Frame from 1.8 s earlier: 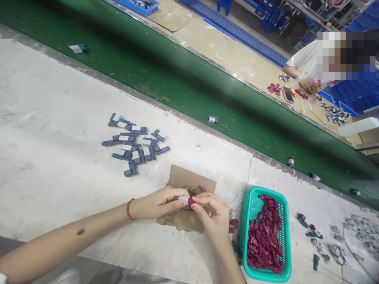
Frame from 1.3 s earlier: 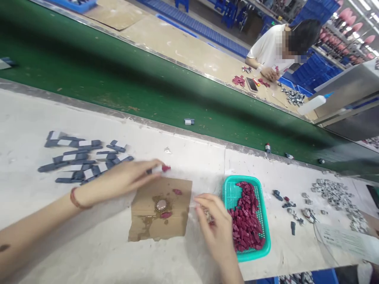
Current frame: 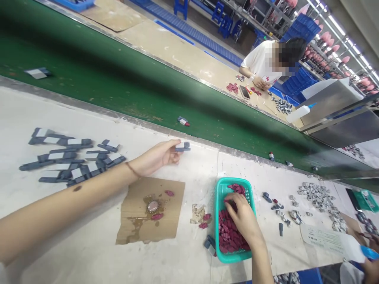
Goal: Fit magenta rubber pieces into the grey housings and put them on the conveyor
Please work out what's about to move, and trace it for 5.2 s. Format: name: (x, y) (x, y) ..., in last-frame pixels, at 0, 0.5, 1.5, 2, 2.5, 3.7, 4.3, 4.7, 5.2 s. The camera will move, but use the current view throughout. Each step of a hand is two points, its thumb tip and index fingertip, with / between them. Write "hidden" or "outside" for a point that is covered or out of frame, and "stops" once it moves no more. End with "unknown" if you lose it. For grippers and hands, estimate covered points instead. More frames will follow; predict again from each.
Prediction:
grey housing: (182, 146) (140, 190) (143, 186) (143, 193) (140, 201) (171, 149) (190, 131) stops
grey housing: (37, 73) (37, 73) (37, 73) (37, 73) (37, 73) (37, 73) (157, 113) (156, 140) (121, 176)
magenta rubber piece: hidden (164, 202) (150, 199) (143, 198) (134, 200) (179, 150) (196, 129) stops
magenta rubber piece: hidden hidden hidden hidden hidden hidden (228, 211) (184, 205) (151, 204)
left hand: (184, 141)/(182, 150) (140, 178)/(136, 189) (144, 189)/(149, 184) (141, 194)/(151, 187) (142, 200)/(154, 199) (175, 151)/(176, 145) (159, 116)/(162, 110) (159, 137)/(160, 139) (136, 184)/(143, 172)
right hand: (228, 202)/(225, 203) (173, 204)/(171, 206) (150, 200)/(146, 213) (160, 195)/(157, 199) (154, 201)/(151, 203) (230, 210)/(223, 209) (228, 209)/(227, 210) (183, 207)/(184, 204) (152, 206)/(144, 209)

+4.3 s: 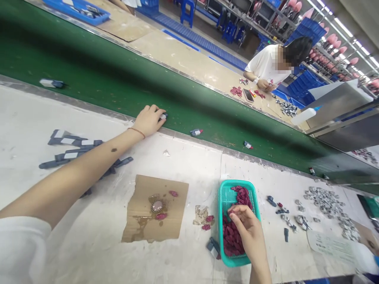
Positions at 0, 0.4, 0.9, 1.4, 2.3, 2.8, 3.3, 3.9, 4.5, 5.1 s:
grey housing: (163, 117) (161, 142) (125, 175) (123, 177) (129, 191) (129, 193) (139, 201) (179, 137) (191, 134) (191, 134)
grey housing: (52, 84) (52, 84) (52, 84) (52, 84) (52, 84) (52, 84) (52, 84) (52, 84) (162, 119) (129, 179)
magenta rubber piece: (231, 213) (178, 205) (138, 201) (138, 198) (144, 190) (136, 190) (146, 199) (186, 137) (194, 129) (194, 129)
magenta rubber piece: hidden hidden hidden hidden hidden hidden hidden hidden (217, 205) (165, 196)
left hand: (165, 119)/(167, 114) (165, 140)/(166, 141) (143, 183)/(149, 172) (142, 181)/(149, 189) (147, 199)/(153, 201) (148, 201)/(152, 205) (145, 209)/(153, 210) (182, 138)/(181, 137) (164, 121)/(167, 124) (143, 180)/(148, 178)
right hand: (231, 211)/(230, 212) (187, 208)/(187, 205) (157, 205)/(149, 209) (156, 204)/(150, 211) (164, 196)/(167, 195) (156, 198)/(157, 198) (151, 206)/(146, 210) (232, 212)/(226, 214) (219, 202)/(214, 203) (165, 194)/(162, 194)

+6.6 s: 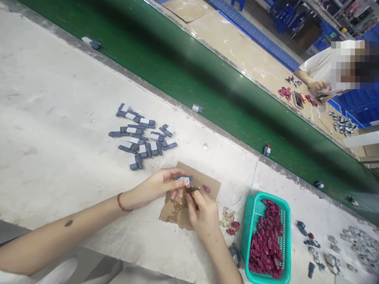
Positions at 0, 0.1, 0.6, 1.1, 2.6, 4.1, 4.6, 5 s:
grey housing: (184, 181) (184, 181) (189, 196) (190, 198) hidden (306, 176) stops
grey housing: (197, 108) (197, 108) (197, 108) (197, 108) (197, 108) (190, 177) (191, 176) (193, 187)
magenta rubber piece: hidden hidden (201, 198) (196, 198) hidden (249, 138) stops
left hand: (189, 183)/(191, 179) (189, 181)/(190, 181) (187, 192)/(195, 191) (190, 198)/(200, 195) (236, 137)/(239, 127) (193, 180)/(194, 169) (193, 182)/(195, 177) (195, 188)/(191, 187)
right hand: (193, 194)/(190, 207) (193, 194)/(190, 206) (205, 193)/(205, 199) (198, 195)/(197, 200) (258, 229)/(254, 225) (197, 202)/(188, 201) (199, 200)/(189, 202) (198, 201)/(192, 204)

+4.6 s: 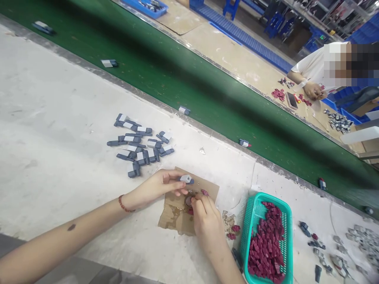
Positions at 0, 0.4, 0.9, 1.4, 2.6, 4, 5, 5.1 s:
grey housing: (187, 180) (187, 191) (189, 204) (190, 202) (301, 172) stops
grey housing: (184, 110) (184, 110) (184, 110) (184, 110) (240, 142) (182, 187) (186, 203) (186, 203)
magenta rubber piece: hidden (193, 206) (199, 205) (199, 204) hidden (323, 183) stops
left hand: (189, 187)/(192, 181) (191, 192)/(189, 192) (192, 202)/(188, 208) (193, 200)/(193, 204) (232, 143)/(236, 140) (184, 190)/(184, 185) (186, 205)/(196, 205) (185, 205)/(194, 205)
right hand: (197, 205)/(187, 207) (196, 205)/(190, 208) (200, 206)/(199, 207) (199, 206)/(196, 203) (259, 231)/(255, 235) (191, 197)/(187, 206) (196, 196)/(195, 207) (194, 196)/(193, 207)

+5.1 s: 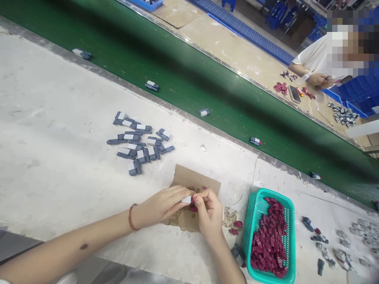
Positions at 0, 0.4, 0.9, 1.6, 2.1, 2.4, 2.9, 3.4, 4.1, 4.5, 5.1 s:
grey housing: (187, 200) (192, 206) (216, 166) (234, 155) (247, 146) (256, 140) stops
grey housing: (205, 113) (205, 113) (205, 113) (238, 132) (248, 142) (236, 183) (199, 194) (189, 177) (195, 187) (196, 193) (200, 201)
magenta rubber piece: (193, 200) (201, 208) (225, 168) (240, 154) (252, 144) (260, 137) stops
magenta rubber piece: hidden hidden hidden hidden hidden hidden (216, 211) (211, 205) (204, 197) (203, 194) (205, 201)
left hand: (187, 202)/(196, 202) (188, 208)/(196, 205) (209, 168)/(208, 162) (233, 134)/(236, 130) (246, 147)/(243, 137) (231, 171)/(220, 174) (201, 194)/(194, 186) (193, 181)/(191, 178) (194, 192)/(197, 187) (194, 195)/(200, 194) (194, 201)/(201, 200)
right hand: (195, 193)/(194, 203) (197, 198)/(198, 207) (265, 216)/(259, 211) (269, 223)/(262, 223) (260, 224)/(251, 214) (264, 221)/(259, 219) (215, 206)/(212, 212) (195, 198)/(188, 207) (206, 192)/(202, 199) (206, 190)/(201, 197) (202, 198)/(199, 202)

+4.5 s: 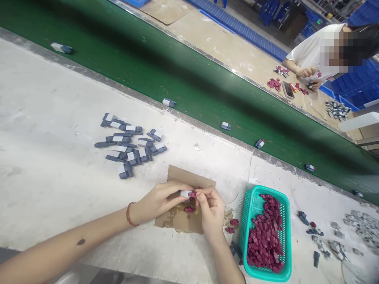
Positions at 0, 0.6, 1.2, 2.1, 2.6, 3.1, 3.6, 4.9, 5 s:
grey housing: (186, 193) (192, 203) (242, 147) (272, 144) stops
grey housing: (226, 126) (226, 126) (226, 126) (231, 163) (218, 159) stops
grey housing: (169, 103) (169, 103) (169, 103) (169, 103) (226, 128) (183, 171) (176, 179) (180, 192) (181, 194)
magenta rubber piece: (194, 194) (198, 204) (253, 150) (277, 147) stops
magenta rubber piece: hidden hidden hidden hidden (268, 227) (198, 206) (186, 199) (197, 198) (196, 198)
left hand: (187, 195)/(194, 194) (187, 201)/(195, 200) (228, 142)/(226, 140) (231, 164)/(233, 162) (223, 129)/(223, 131) (188, 177)/(182, 169) (182, 184)/(180, 173) (181, 194)/(184, 199) (182, 196)/(185, 200)
right hand: (198, 190)/(194, 197) (195, 198)/(193, 202) (269, 224)/(261, 215) (263, 223)/(259, 223) (272, 229)/(264, 224) (200, 208)/(198, 209) (191, 203)/(182, 208) (199, 198)/(199, 199) (200, 198)/(201, 198)

